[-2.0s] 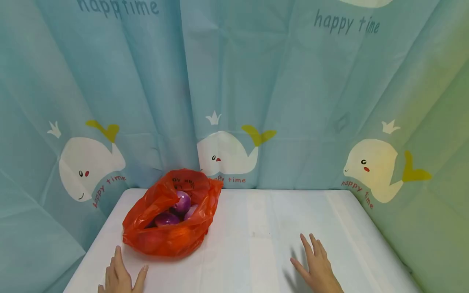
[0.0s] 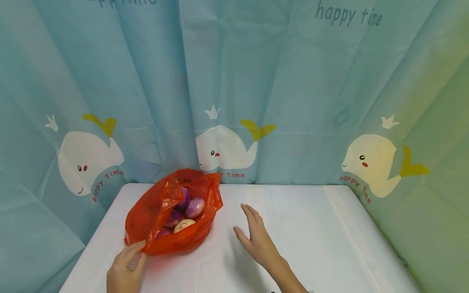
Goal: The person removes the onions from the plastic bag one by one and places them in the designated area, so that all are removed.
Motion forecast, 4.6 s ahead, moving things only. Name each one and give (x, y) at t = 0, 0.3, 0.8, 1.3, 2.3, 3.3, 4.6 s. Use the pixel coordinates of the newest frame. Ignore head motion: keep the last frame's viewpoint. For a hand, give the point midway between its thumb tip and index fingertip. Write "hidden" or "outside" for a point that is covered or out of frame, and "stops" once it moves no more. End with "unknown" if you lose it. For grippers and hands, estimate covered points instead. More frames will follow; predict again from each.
red plastic bag: (172, 213) (173, 216) (173, 224) stops
left hand: (143, 248) (152, 255) (169, 270) (158, 249) (169, 229) (148, 237) (138, 243)
right hand: (237, 217) (228, 209) (204, 197) (189, 197) (191, 205) (179, 213) (178, 202)

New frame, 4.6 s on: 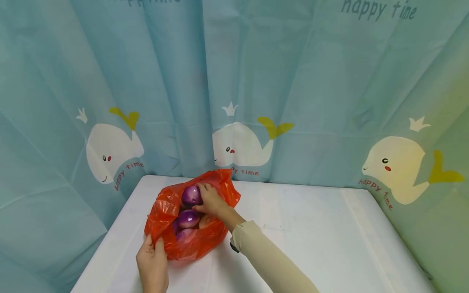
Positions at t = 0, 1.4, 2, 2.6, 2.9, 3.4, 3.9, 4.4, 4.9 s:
purple and white onion: (192, 195) (196, 197) (206, 184) (238, 182) (251, 189) (259, 204) (257, 205) stops
left hand: (155, 232) (151, 238) (150, 242) (149, 244) stops
right hand: (194, 196) (197, 197) (209, 186) (241, 186) (254, 192) (261, 206) (259, 208) (261, 214) (261, 210)

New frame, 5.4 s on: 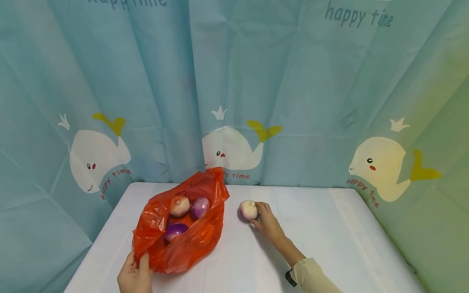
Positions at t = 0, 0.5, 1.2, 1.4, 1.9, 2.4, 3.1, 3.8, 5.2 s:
purple and white onion: (200, 208) (200, 208) (200, 208) (200, 208) (196, 209) (196, 207) (195, 208) (189, 209) (206, 193)
left hand: (140, 251) (140, 254) (142, 249) (144, 248) (149, 245) (150, 247) (151, 252) (151, 254) (149, 258)
right hand: (253, 213) (252, 209) (210, 187) (198, 184) (188, 193) (190, 205) (193, 210) (186, 210) (202, 192)

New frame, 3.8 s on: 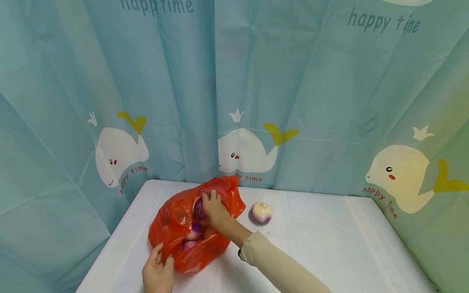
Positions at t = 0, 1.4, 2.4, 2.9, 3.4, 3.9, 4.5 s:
purple and white onion: (203, 208) (221, 193) (248, 193) (258, 196) (270, 198) (280, 201) (281, 211)
right hand: (200, 209) (218, 191) (247, 190) (253, 194) (269, 199) (280, 201) (285, 211)

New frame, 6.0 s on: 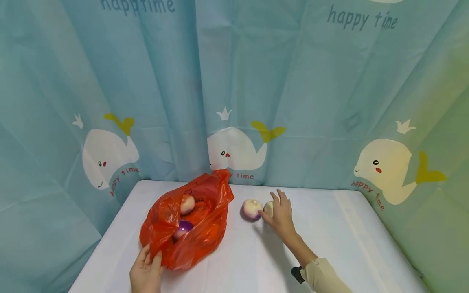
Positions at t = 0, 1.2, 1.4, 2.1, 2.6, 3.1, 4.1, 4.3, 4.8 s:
left hand: (154, 248) (160, 247) (159, 248) (159, 251) (161, 251) stops
right hand: (265, 204) (193, 201) (194, 205) (195, 215) (199, 219) (200, 222) (200, 224) (200, 224) (194, 230)

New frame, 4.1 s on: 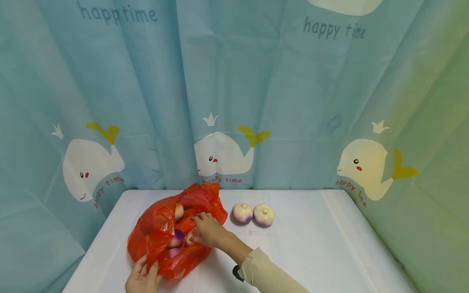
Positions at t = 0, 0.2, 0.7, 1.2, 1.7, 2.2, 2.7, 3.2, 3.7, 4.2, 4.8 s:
purple and white onion: (192, 238) (192, 238) (192, 238) (192, 238) (193, 239) (194, 239) (196, 227) (205, 212) (224, 201) (237, 205) (241, 208)
right hand: (189, 230) (190, 230) (183, 236) (189, 241) (190, 241) (191, 241) (191, 229) (200, 211) (220, 199) (233, 203) (236, 206)

